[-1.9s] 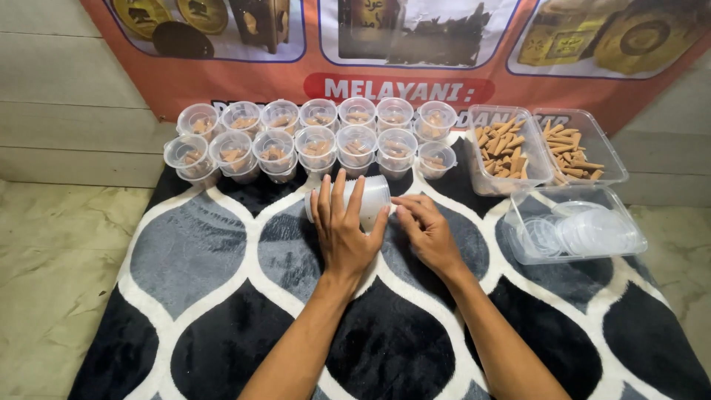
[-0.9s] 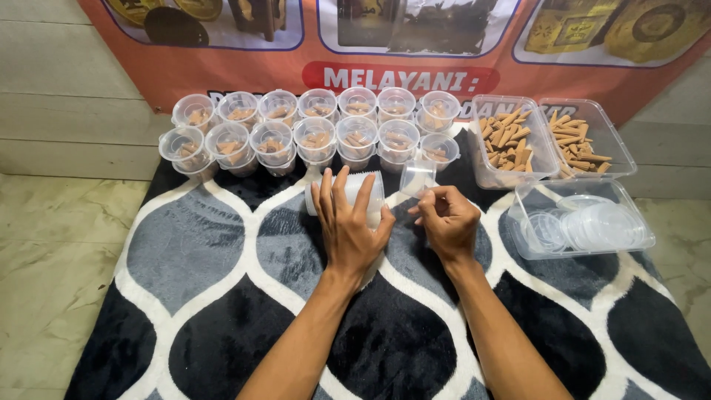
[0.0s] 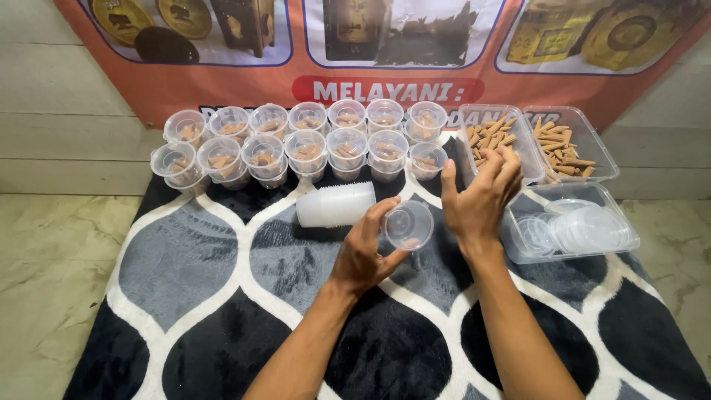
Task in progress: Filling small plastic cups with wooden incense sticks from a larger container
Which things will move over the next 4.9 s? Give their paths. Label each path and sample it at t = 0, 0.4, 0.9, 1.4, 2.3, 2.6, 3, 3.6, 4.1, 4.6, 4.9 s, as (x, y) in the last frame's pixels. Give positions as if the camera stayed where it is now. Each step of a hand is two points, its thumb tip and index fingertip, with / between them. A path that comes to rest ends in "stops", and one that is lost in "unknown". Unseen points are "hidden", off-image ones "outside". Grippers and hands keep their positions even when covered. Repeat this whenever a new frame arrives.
right hand: (451, 160)/(482, 155) (447, 138)/(474, 166) (475, 146)/(485, 145) (400, 236)/(396, 231) (479, 151)/(474, 151) (479, 145)/(475, 146) (467, 134)/(472, 140) (402, 231)/(392, 223) (483, 130)/(483, 127) (478, 141)/(480, 138) (493, 125)/(499, 125)

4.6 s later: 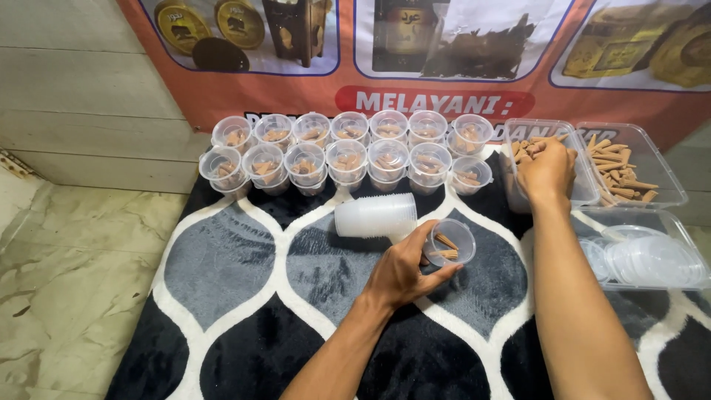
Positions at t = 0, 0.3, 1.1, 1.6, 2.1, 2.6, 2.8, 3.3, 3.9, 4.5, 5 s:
brown incense cone: hidden hidden hidden hidden hidden hidden hidden hidden hidden (466, 220) (445, 240)
right hand: (527, 159)/(530, 156) (547, 144)/(554, 145) (446, 248)/(437, 235) (532, 185)/(526, 174) (508, 172)/(519, 176) (449, 235)/(449, 227) (528, 160)/(532, 151) (519, 170)/(512, 161) (528, 168)/(527, 157) (470, 228)/(476, 208) (444, 249)/(457, 238)

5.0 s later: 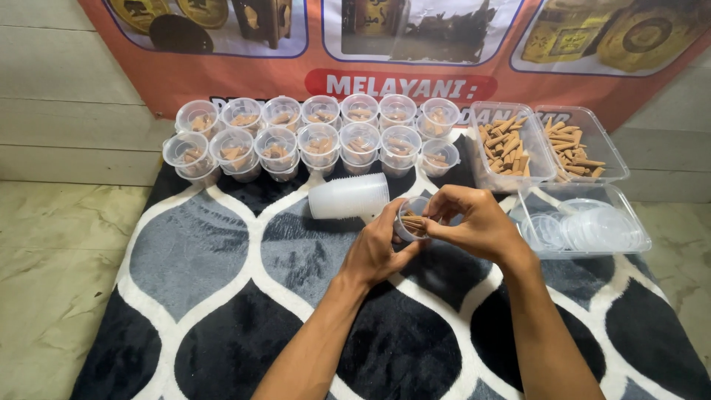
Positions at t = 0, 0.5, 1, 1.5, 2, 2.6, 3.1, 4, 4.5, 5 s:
small clear plastic cup: (416, 220) (416, 222) (417, 222) (417, 221) (403, 225) (413, 229) (413, 231) (417, 231) (412, 234) (401, 236)
round clear plastic lid: hidden hidden hidden (557, 202) (433, 217) (413, 225) (414, 227) (417, 227) (413, 231) (401, 232)
left hand: (424, 241)/(408, 202) (426, 246)/(408, 202) (426, 246)/(408, 202) (426, 247)/(407, 202) (427, 243)/(391, 219) (413, 250)/(409, 207) (424, 251)/(410, 211) (406, 224)/(420, 203) (411, 217)/(419, 200) (396, 203)/(414, 206)
right hand: (416, 229)/(427, 217) (542, 215)/(553, 205) (534, 255)/(538, 210) (530, 208)/(555, 184) (415, 239)/(443, 244) (403, 248)/(423, 199) (405, 254)/(423, 199) (410, 222)/(410, 200) (431, 210)/(412, 210) (407, 240)/(416, 206)

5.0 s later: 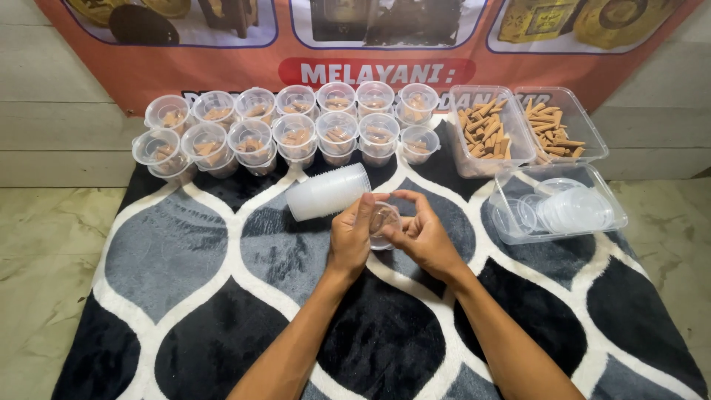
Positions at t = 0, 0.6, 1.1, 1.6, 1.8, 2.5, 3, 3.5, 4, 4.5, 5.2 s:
small clear plastic cup: (380, 227) (381, 225) (381, 227) (381, 232) (383, 229) (388, 228) (387, 225) (388, 218) (399, 206) (411, 193) (423, 133)
round clear plastic lid: (380, 223) (381, 223) (381, 225) (381, 230) (383, 227) (388, 226) (387, 223) (388, 216) (399, 203) (410, 188) (423, 128)
left hand: (372, 194)/(392, 196) (360, 193)/(389, 193) (376, 198)/(395, 199) (381, 200)/(395, 200) (385, 201)/(392, 197) (376, 193)/(395, 199) (379, 198)/(393, 193) (372, 197)/(389, 190) (380, 204)/(381, 190) (402, 224)/(389, 239) (405, 228)/(393, 239)
right hand: (386, 231)/(396, 196) (373, 245)/(378, 234) (372, 247)/(384, 251) (377, 249)/(385, 246) (370, 255)/(377, 241) (383, 233)/(389, 244) (381, 229)/(386, 234) (381, 245)/(384, 190) (379, 236)/(400, 183) (393, 207)/(427, 182) (403, 146)/(444, 122)

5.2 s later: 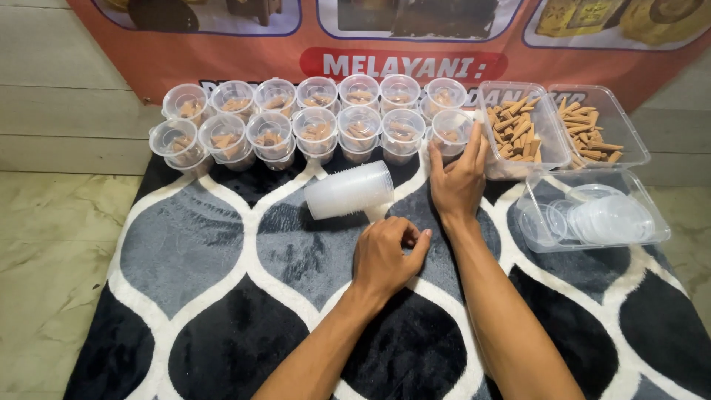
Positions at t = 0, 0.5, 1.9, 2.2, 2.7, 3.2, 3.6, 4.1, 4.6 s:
stack of empty clear plastic cups: (349, 190) (354, 189) (383, 195) (381, 195) (435, 179) (449, 186) stops
small clear plastic cup: hidden hidden hidden (453, 182) (451, 198) (459, 188) (425, 199) (413, 194) (403, 198)
left hand: (429, 232)/(415, 243) (391, 206)/(365, 182) (418, 217)/(387, 175) (430, 226)/(388, 171) (468, 218)/(436, 161) (462, 221)/(413, 162) (435, 218)/(410, 172) (434, 213)/(400, 166) (430, 214)/(396, 178)
right hand: (429, 145)/(476, 121) (414, 178)/(414, 186) (429, 213)/(416, 213) (465, 201)/(457, 199) (470, 228)/(468, 218) (484, 218)/(477, 208) (445, 215)/(441, 202) (499, 116)/(502, 126) (477, 121)/(485, 131)

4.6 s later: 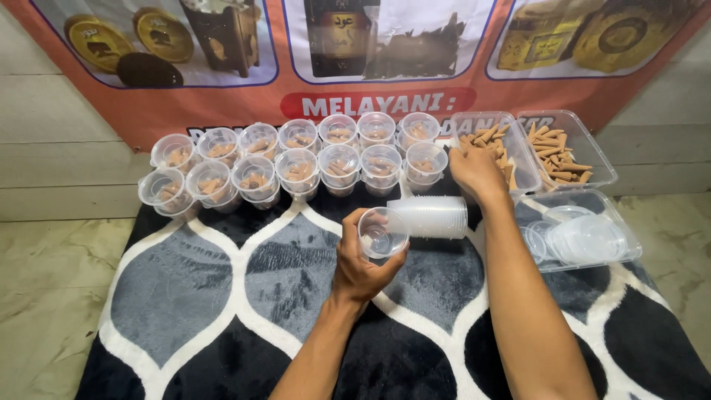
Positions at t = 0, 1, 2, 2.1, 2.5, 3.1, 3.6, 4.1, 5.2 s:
left hand: (408, 247)/(374, 214) (392, 240)/(374, 215) (393, 244)/(377, 218) (391, 244)/(374, 218) (396, 242)/(376, 220) (396, 251)/(385, 224) (395, 251)/(383, 226) (395, 252)/(383, 226) (390, 239)/(380, 223)
right hand: (451, 151)/(461, 159) (380, 243)/(374, 235) (472, 179)/(472, 172) (481, 159)/(486, 151) (382, 239)/(382, 224) (430, 204)/(435, 189) (444, 171)/(464, 176) (447, 170)/(483, 161) (384, 236)/(393, 246)

